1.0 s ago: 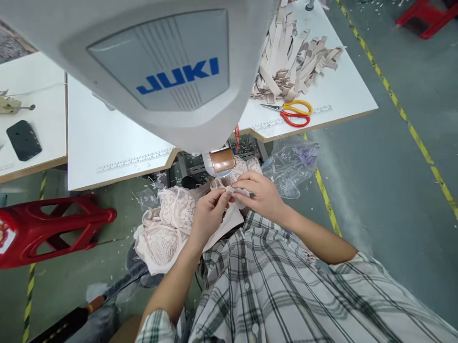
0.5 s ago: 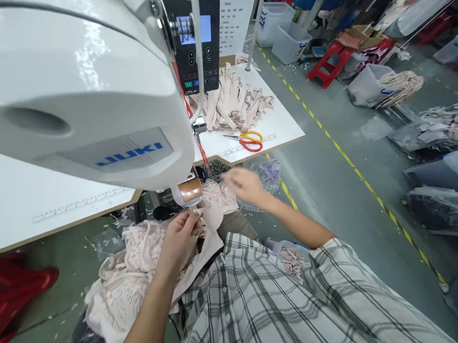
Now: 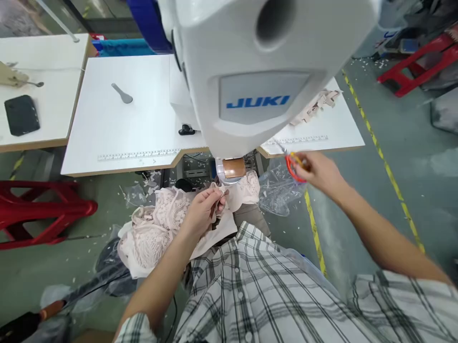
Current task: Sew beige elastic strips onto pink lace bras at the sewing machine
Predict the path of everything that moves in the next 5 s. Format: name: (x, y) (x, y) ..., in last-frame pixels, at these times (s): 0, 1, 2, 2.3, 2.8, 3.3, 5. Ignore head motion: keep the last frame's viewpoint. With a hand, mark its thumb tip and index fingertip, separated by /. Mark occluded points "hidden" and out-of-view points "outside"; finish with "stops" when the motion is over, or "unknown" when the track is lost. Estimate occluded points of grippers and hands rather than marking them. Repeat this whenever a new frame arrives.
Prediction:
red and yellow scissors: (293, 164) (257, 216) (292, 154) (299, 127) stops
pink lace bra: (233, 198) (224, 203) (230, 199) (228, 198) (247, 194) (239, 179) (233, 176)
left hand: (227, 191)/(222, 198) (220, 192)/(218, 201) (221, 190)/(217, 202) (239, 204)/(238, 212) (230, 215)/(244, 191) (249, 199)/(243, 169) (237, 191)/(231, 164)
right hand: (292, 168)/(290, 160) (256, 224)/(251, 207) (289, 159)/(286, 151) (248, 198)/(240, 191) (262, 182)/(255, 192) (248, 155)/(251, 155) unknown

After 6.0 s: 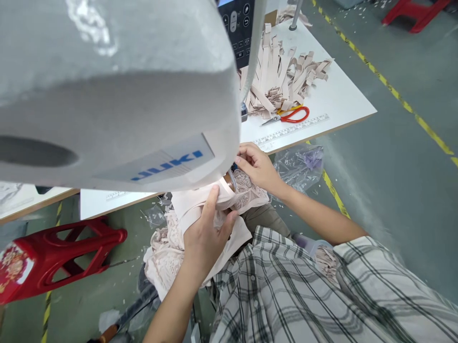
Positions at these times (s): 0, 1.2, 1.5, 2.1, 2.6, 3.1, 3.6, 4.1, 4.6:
pink lace bra: (225, 198) (227, 203) (248, 204) (243, 209) (245, 210) (267, 221) (246, 189) stops
pink lace bra: (174, 230) (174, 230) (174, 230) (174, 230) (174, 230) (174, 230) (182, 248) (164, 273) (156, 318)
left hand: (230, 211)/(215, 187) (266, 236)/(241, 209) (266, 246)/(253, 214) (249, 241)/(253, 259) (246, 251)/(257, 258) (241, 218)/(238, 205) (176, 264)/(173, 258) (156, 287)/(152, 305) (132, 320)/(126, 316)
right hand: (232, 157)/(231, 159) (245, 200)/(245, 195) (267, 203)/(263, 204) (269, 228)/(273, 234) (264, 243)/(271, 241) (307, 238)/(274, 223) (280, 197)/(281, 188) (172, 285)/(161, 266) (186, 330)/(202, 314)

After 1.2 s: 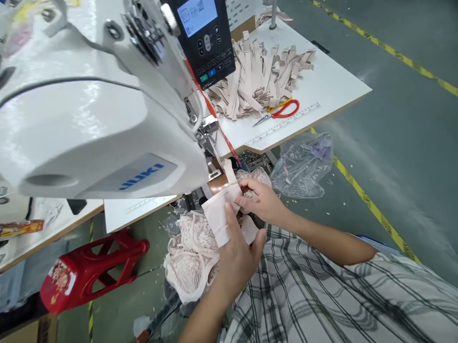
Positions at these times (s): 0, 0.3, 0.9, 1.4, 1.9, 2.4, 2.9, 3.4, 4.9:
pink lace bra: (229, 204) (250, 203) (245, 208) (246, 210) (271, 218) (250, 188) stops
pink lace bra: (196, 233) (196, 233) (196, 233) (196, 233) (196, 233) (192, 249) (178, 272) (170, 300) hidden
left hand: (260, 230)/(229, 206) (260, 238)/(244, 210) (240, 234)/(243, 249) (239, 244)/(246, 248) (243, 217)/(239, 205) (187, 264)/(185, 260) (173, 287)/(171, 303) (148, 308)/(143, 305) unknown
right hand: (233, 198)/(235, 193) (252, 198)/(251, 199) (256, 221)/(262, 226) (253, 234)/(262, 233) (286, 225)/(265, 216) (279, 192)/(280, 183) (185, 283)/(175, 267) (189, 312)/(205, 302) (223, 90)/(225, 94)

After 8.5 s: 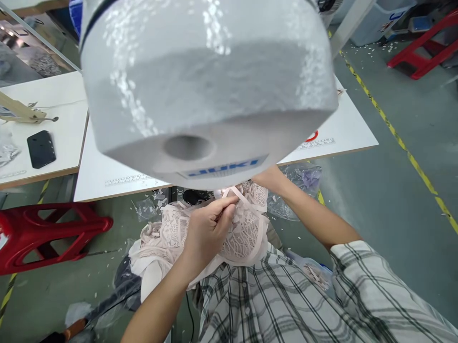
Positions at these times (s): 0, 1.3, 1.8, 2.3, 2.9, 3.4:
pink lace bra: (236, 233) (236, 222) (238, 222) (238, 219) stops
left hand: (231, 206)/(238, 199) (231, 192)/(236, 190) (230, 193)/(237, 188) (232, 193)/(237, 188) (227, 196)/(232, 192) (221, 197)/(226, 194)

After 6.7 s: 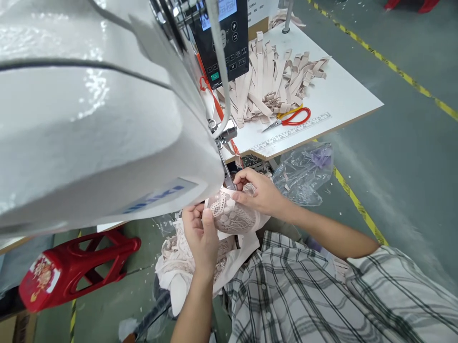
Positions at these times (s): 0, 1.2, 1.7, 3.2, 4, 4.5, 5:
pink lace bra: (230, 215) (258, 273) (249, 274) (242, 249) (243, 246) (233, 236) (224, 239)
beige elastic strip: (230, 193) (238, 232) (226, 233) (240, 239) (245, 235) (240, 218) (243, 240)
left hand: (205, 207)/(203, 203) (219, 224)/(252, 229) (209, 223)/(233, 225) (240, 245)/(238, 259) (243, 242)/(234, 252) (239, 253)/(258, 224) (240, 248)/(243, 254)
right hand: (229, 196)/(234, 186) (252, 255)/(248, 250) (242, 255)/(244, 249) (240, 238)/(240, 240) (242, 239)/(246, 240) (238, 227)/(242, 227) (241, 254)/(239, 240)

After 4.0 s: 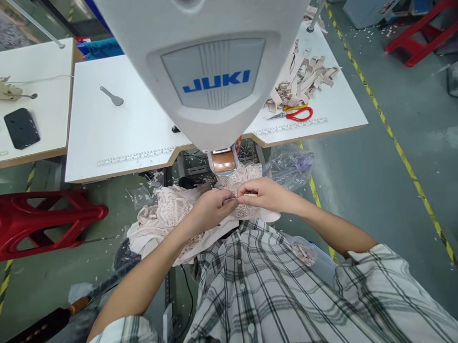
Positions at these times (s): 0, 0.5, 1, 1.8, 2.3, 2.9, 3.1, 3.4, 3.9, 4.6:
pink lace bra: (238, 205) (230, 195) (222, 195) (219, 196) (225, 197) (222, 195) (227, 194) (230, 193) (233, 194) (222, 193)
beige elastic strip: (240, 196) (240, 180) (240, 199) (232, 195) (242, 198) (239, 193) (250, 190) (249, 193) (259, 201) (266, 188)
left hand: (239, 201)/(228, 209) (237, 205)/(252, 191) (236, 204)/(236, 212) (229, 195)/(228, 194) (237, 204)/(236, 209) (233, 193)/(232, 200) (239, 195)/(237, 202) (241, 198)/(241, 199) (242, 188)/(235, 198) (162, 217)/(196, 168)
right hand: (238, 199)/(240, 202) (238, 186)/(239, 189) (236, 208)/(236, 198) (235, 195)/(230, 197) (243, 200)/(243, 205) (245, 193)/(241, 196) (248, 193)/(245, 189) (248, 196)/(248, 192) (244, 193)/(244, 193) (242, 183)/(234, 182)

